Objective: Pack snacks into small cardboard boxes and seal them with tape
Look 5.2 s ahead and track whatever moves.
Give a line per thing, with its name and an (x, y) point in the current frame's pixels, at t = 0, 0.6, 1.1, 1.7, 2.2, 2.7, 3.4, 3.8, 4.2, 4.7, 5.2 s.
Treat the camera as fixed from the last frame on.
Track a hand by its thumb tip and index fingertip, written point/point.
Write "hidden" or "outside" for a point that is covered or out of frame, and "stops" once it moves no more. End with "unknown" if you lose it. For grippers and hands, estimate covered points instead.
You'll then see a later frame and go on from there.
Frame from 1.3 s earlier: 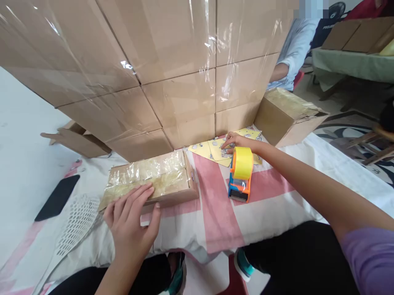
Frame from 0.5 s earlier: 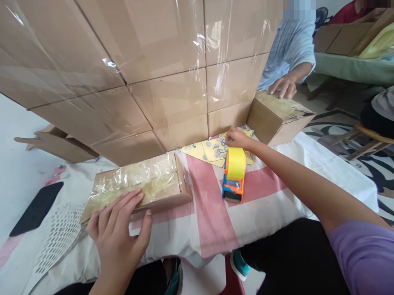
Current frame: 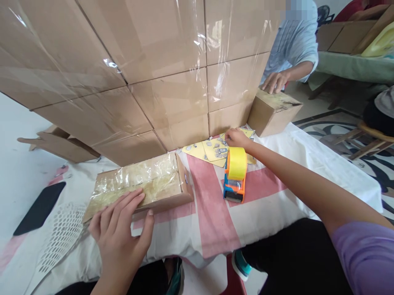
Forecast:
small taped cardboard box: (140, 187) (140, 187) (140, 187) (140, 187) (140, 187) (131, 199) (136, 188) stops
small cartoon sticker: hidden hidden hidden (253, 135) (271, 111) (189, 201) (178, 194) (179, 195) (184, 191) (180, 195) (179, 196)
left hand: (148, 208)/(146, 195) (149, 208)/(145, 196) (149, 209)/(144, 194) (151, 208)/(143, 193) (148, 208)/(145, 193) (124, 214)/(129, 208) (96, 199)/(99, 193) (99, 199)/(99, 194) (100, 200)/(100, 192) stops
right hand: (227, 141)/(225, 140) (226, 139)/(223, 139) (249, 143)/(239, 136) (254, 136)/(255, 138) (271, 107)/(279, 115) (185, 201)/(198, 205) (178, 192)/(183, 202) (183, 188)/(185, 194) (182, 193)/(185, 189) (176, 202)/(178, 195) (176, 203)/(179, 196)

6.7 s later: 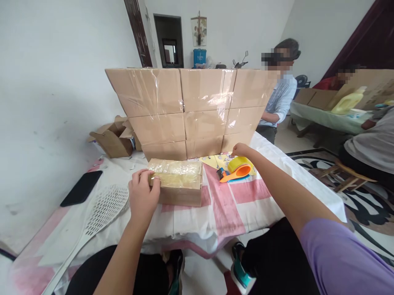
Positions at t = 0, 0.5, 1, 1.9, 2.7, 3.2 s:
left hand: (157, 177)/(156, 175) (157, 178)/(156, 175) (156, 178)/(156, 174) (147, 179)/(145, 173) (150, 183)/(151, 175) (151, 181)/(150, 174)

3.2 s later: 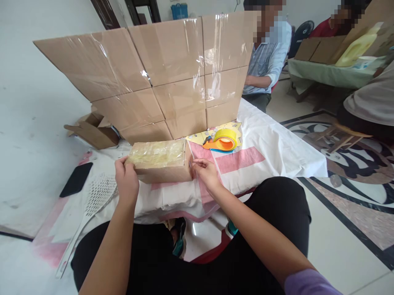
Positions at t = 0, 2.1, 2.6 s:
small taped cardboard box: (160, 161) (249, 100) (249, 99)
right hand: (192, 164)/(192, 162) (244, 112)/(255, 103) (264, 136)/(260, 132)

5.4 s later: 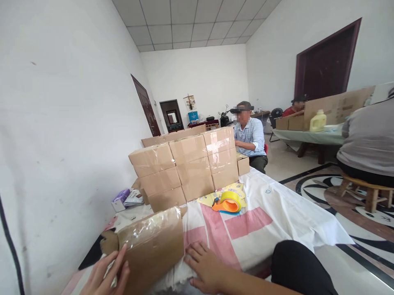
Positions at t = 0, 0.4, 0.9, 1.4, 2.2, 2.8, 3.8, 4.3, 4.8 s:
small cardboard box with torn flaps: (150, 246) (158, 236) (181, 214) (179, 217) (184, 216) (184, 216) (184, 216) (184, 216) (186, 220)
purple soft packet: (121, 199) (121, 199) (121, 199) (121, 199) (121, 199) (121, 199) (103, 208) (179, 216) (183, 218)
left hand: (123, 267)/(129, 249) (137, 242)/(132, 235) (160, 216)/(159, 217) (159, 221)/(158, 221) (139, 222)/(143, 219) (125, 212)/(119, 203) (96, 200)/(93, 197) (169, 197)/(172, 196) (173, 219)/(172, 209)
right hand: (189, 288)/(183, 259) (190, 287)/(188, 257) (196, 265)/(197, 232) (199, 246)/(203, 238) (131, 268)/(142, 272) (135, 255)/(144, 262) (134, 256)/(144, 259) (131, 264)/(141, 266) unknown

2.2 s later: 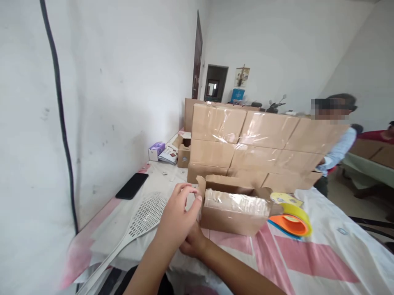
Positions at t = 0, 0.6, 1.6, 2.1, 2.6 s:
small cardboard box with torn flaps: (234, 209) (234, 209) (234, 209) (234, 209) (238, 216)
purple soft packet: (156, 151) (156, 151) (148, 154) (223, 203) (227, 208)
left hand: (196, 197)/(198, 194) (163, 167)/(159, 155) (147, 143)/(145, 138) (226, 180)/(226, 179) (228, 210)/(223, 195)
right hand: (171, 238)/(177, 244) (173, 221)/(180, 234) (171, 221)/(180, 230) (168, 230)/(178, 238) unknown

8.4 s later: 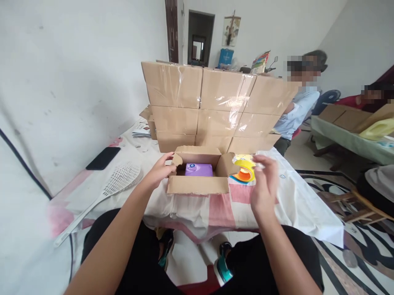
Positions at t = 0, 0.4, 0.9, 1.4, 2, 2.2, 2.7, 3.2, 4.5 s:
small cardboard box with torn flaps: (199, 174) (202, 180) (203, 180) (201, 180) (198, 182) (199, 181) (198, 180) (197, 182) (205, 181)
left hand: (175, 170)/(176, 155) (177, 175)/(183, 158) (181, 162)/(180, 156) (185, 168)/(181, 157) (182, 170)/(174, 163) (183, 167)/(176, 162) (178, 161)/(181, 150) (177, 161)/(177, 162) (192, 180)/(194, 174)
right hand: (251, 170)/(248, 164) (244, 174)/(245, 164) (233, 177)/(227, 173) (229, 178)/(222, 177) (218, 186)/(215, 183) (217, 186)/(214, 184) (223, 183)/(223, 177) (224, 184)/(221, 167) (219, 188)/(222, 182)

